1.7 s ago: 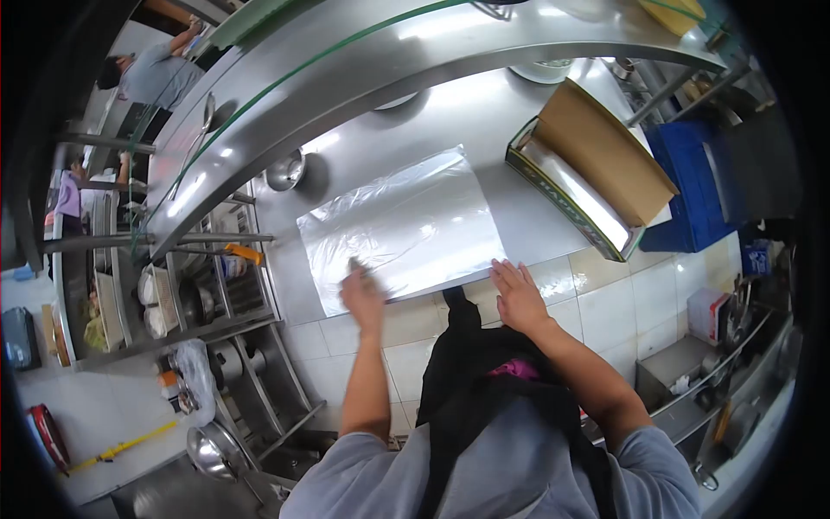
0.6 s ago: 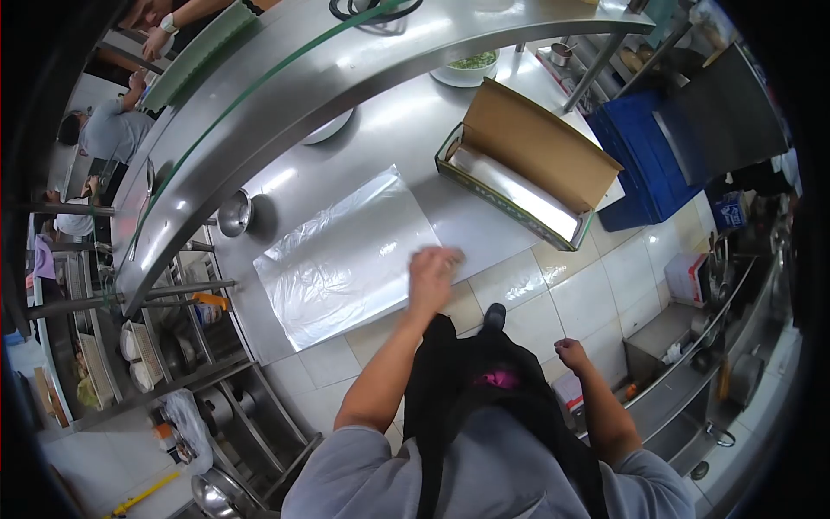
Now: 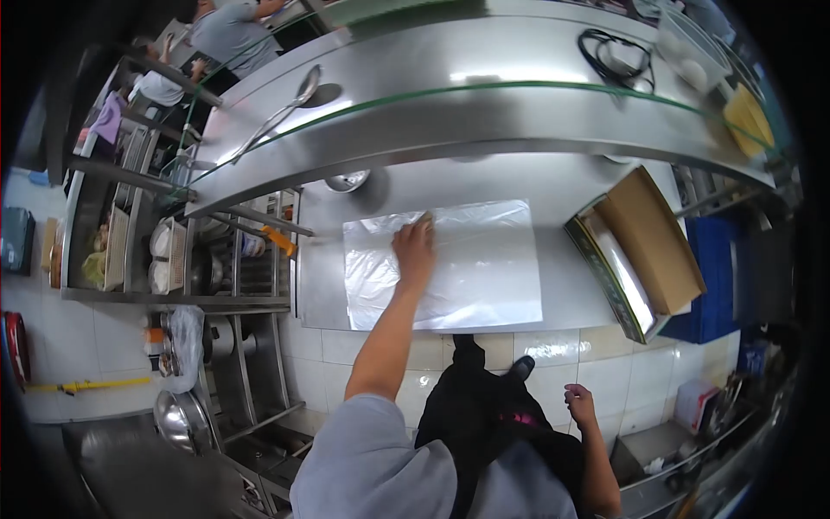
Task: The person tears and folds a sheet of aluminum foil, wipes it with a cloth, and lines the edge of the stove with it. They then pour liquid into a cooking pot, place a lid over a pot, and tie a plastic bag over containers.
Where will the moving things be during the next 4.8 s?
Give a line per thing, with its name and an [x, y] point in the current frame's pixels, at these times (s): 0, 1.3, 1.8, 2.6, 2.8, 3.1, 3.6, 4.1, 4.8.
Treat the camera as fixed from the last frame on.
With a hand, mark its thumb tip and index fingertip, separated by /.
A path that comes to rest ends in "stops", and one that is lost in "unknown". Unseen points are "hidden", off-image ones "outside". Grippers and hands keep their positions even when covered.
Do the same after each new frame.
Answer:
aluminum foil sheet: [444, 265] [442, 268] [440, 268] [441, 262] [439, 256] [439, 250] [440, 244] [436, 246] [433, 259]
brown wiping cloth: [421, 223] [299, 297] stops
left hand: [428, 230]/[429, 217] [299, 297]/[292, 289] [350, 314]/[346, 314] [334, 307]/[340, 296] [338, 301]/[342, 297] [343, 277]/[343, 282] [345, 259]/[346, 264] [349, 284]/[348, 272] [342, 306]/[346, 295]
right hand: [566, 388]/[566, 384] [548, 316]/[552, 317] [511, 327]/[516, 313] [538, 304]/[535, 289] [532, 293]/[532, 288] [531, 251]/[533, 255] [529, 236]/[536, 242] [529, 237]/[534, 242] [540, 294]/[540, 292]

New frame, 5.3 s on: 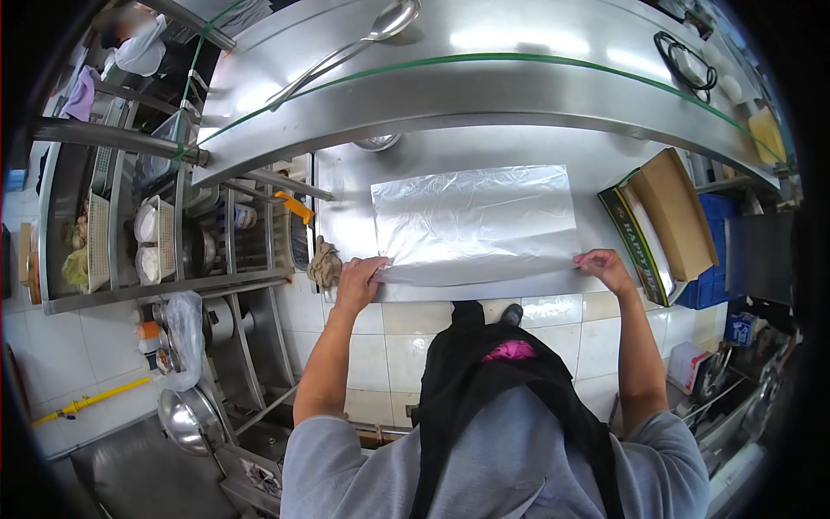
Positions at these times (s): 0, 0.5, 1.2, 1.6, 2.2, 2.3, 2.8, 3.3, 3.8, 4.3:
brown wiping cloth: [324, 266] [324, 266] [324, 266] [324, 266] [324, 266] [324, 266] [324, 266] [391, 233] [390, 227] [373, 227]
left hand: [374, 270]/[386, 260] [379, 258]/[377, 255] [380, 244]/[375, 250] [381, 246]/[375, 249] [381, 246]/[375, 251] [382, 245]/[376, 250] [381, 242]/[374, 248] [398, 247]/[398, 223] [403, 231]/[394, 218] [387, 234]/[378, 222]
right hand: [583, 266]/[582, 261] [585, 245]/[583, 247] [571, 206]/[573, 204] [570, 208]/[577, 202] [572, 211]/[577, 203] [553, 225]/[558, 206] [529, 251]/[536, 218] [531, 250]/[536, 219] unknown

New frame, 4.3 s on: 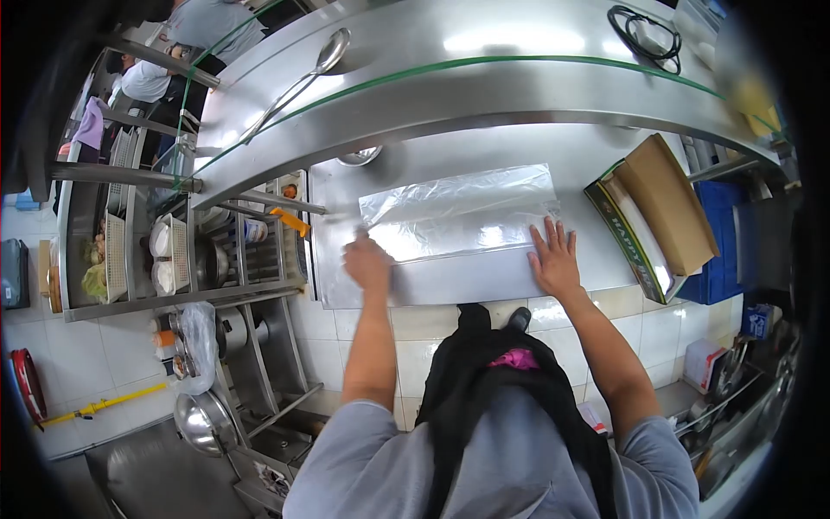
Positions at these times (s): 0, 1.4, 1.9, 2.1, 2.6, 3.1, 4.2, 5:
brown wiping cloth: [361, 237] [570, 220] [329, 261] [364, 239] [343, 211] [574, 192] [334, 282] hidden
left hand: [373, 243]/[364, 232] [569, 241]/[573, 219] [337, 262]/[326, 252] [374, 254]/[366, 230] [341, 208]/[336, 201] [575, 211]/[579, 190] [375, 257]/[374, 263] [340, 264]/[352, 270]
right hand: [533, 251]/[536, 224] [596, 297]/[604, 275] [599, 292]/[604, 269] [589, 285]/[594, 262] [584, 283]/[590, 261] [580, 293]/[589, 273] [518, 269]/[513, 250] [383, 262]/[376, 237]

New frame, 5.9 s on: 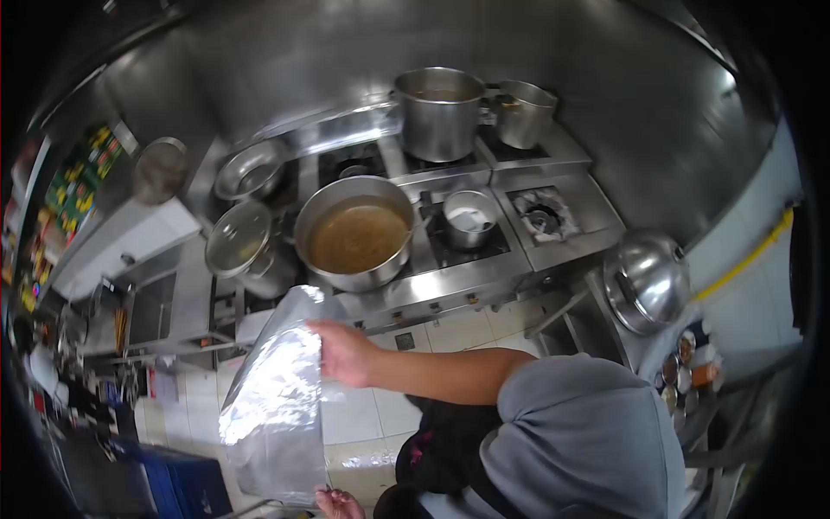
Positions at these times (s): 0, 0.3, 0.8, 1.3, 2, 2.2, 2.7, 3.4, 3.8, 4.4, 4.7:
aluminum foil sheet: [279, 396] [423, 276] [530, 118] [519, 165] [519, 174] [519, 175] [518, 178] [521, 173] stops
left hand: [321, 497]/[326, 491] [362, 394]/[364, 395] [487, 149]/[485, 154] [487, 184]/[486, 189] [481, 189]/[477, 194] [480, 191]/[476, 195] [475, 197]/[467, 203] [481, 191]/[473, 196] [485, 187]/[476, 192] stops
right hand: [307, 321]/[297, 324] [486, 211]/[477, 207] [587, 127]/[585, 126] [562, 172]/[562, 175] [555, 175]/[561, 177] [555, 174]/[562, 177] [555, 175]/[561, 177] [557, 171]/[563, 172] [553, 173]/[555, 174] [544, 174]/[557, 172] [539, 174]/[555, 171]

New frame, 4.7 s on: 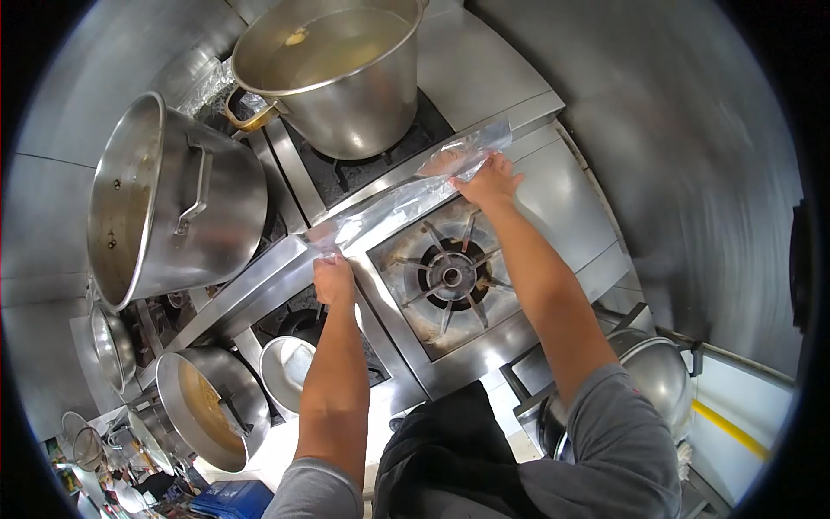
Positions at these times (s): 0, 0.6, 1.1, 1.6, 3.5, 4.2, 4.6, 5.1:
aluminum foil sheet: [412, 193] [402, 202] [412, 195] [401, 200] [407, 230] [431, 192] [438, 183] [437, 185]
brown wiping cloth: hidden hidden hidden hidden outside [520, 189] [430, 215] [500, 176]
left hand: [339, 251]/[332, 264] [426, 229]/[416, 211] [383, 242]/[369, 228] [358, 266]/[346, 261] outside/[333, 516] [506, 189]/[516, 174] [429, 227]/[425, 216] [503, 185]/[502, 176]
right hand: [454, 178]/[494, 152] [449, 180]/[490, 153] [439, 188]/[490, 155] [429, 193]/[486, 153] [490, 303]/[493, 297] [524, 168]/[516, 163] [527, 167]/[513, 157] [533, 160]/[525, 152]

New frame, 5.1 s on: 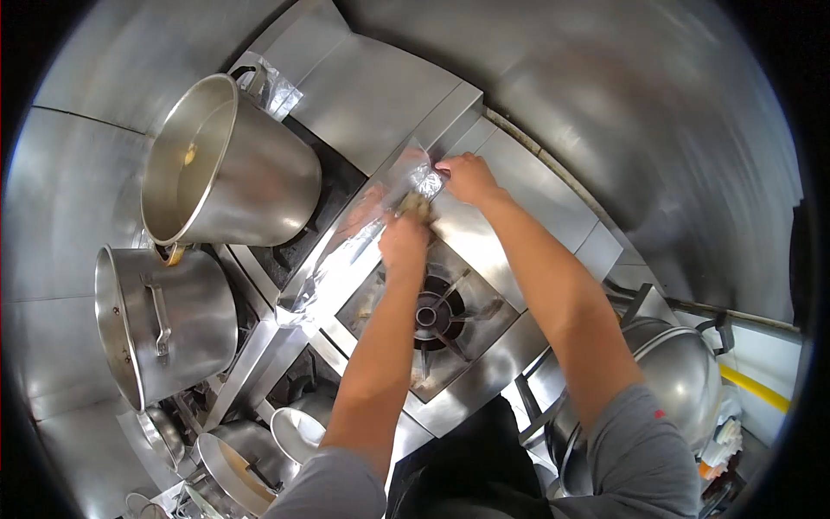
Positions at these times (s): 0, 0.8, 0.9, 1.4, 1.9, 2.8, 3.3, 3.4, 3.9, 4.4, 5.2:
aluminum foil sheet: [359, 240] [353, 244] [351, 243] [350, 247] [350, 250] [344, 252] [347, 236] [350, 237] [344, 247] stops
brown wiping cloth: [414, 209] [317, 319] [314, 319] [312, 324] [341, 295] [370, 255] [313, 265] [315, 251] [267, 319] [275, 305] [412, 145]
left hand: [418, 217]/[418, 207] [319, 323]/[316, 322] [317, 325]/[314, 324] [305, 324]/[299, 313] [335, 292]/[330, 278] [377, 261]/[369, 249] [319, 273]/[306, 255] [324, 268]/[315, 251] [263, 323]/[256, 311] [273, 325]/[262, 313] [424, 159]/[417, 147]
right hand: [448, 174]/[439, 169] [397, 200]/[412, 181] [392, 202]/[412, 181] [363, 231]/[378, 233] [353, 216]/[373, 217] [371, 212]/[373, 201] [339, 230]/[345, 204] [337, 232]/[345, 200] [335, 235]/[349, 195] [344, 227]/[357, 189] [457, 128]/[451, 112]

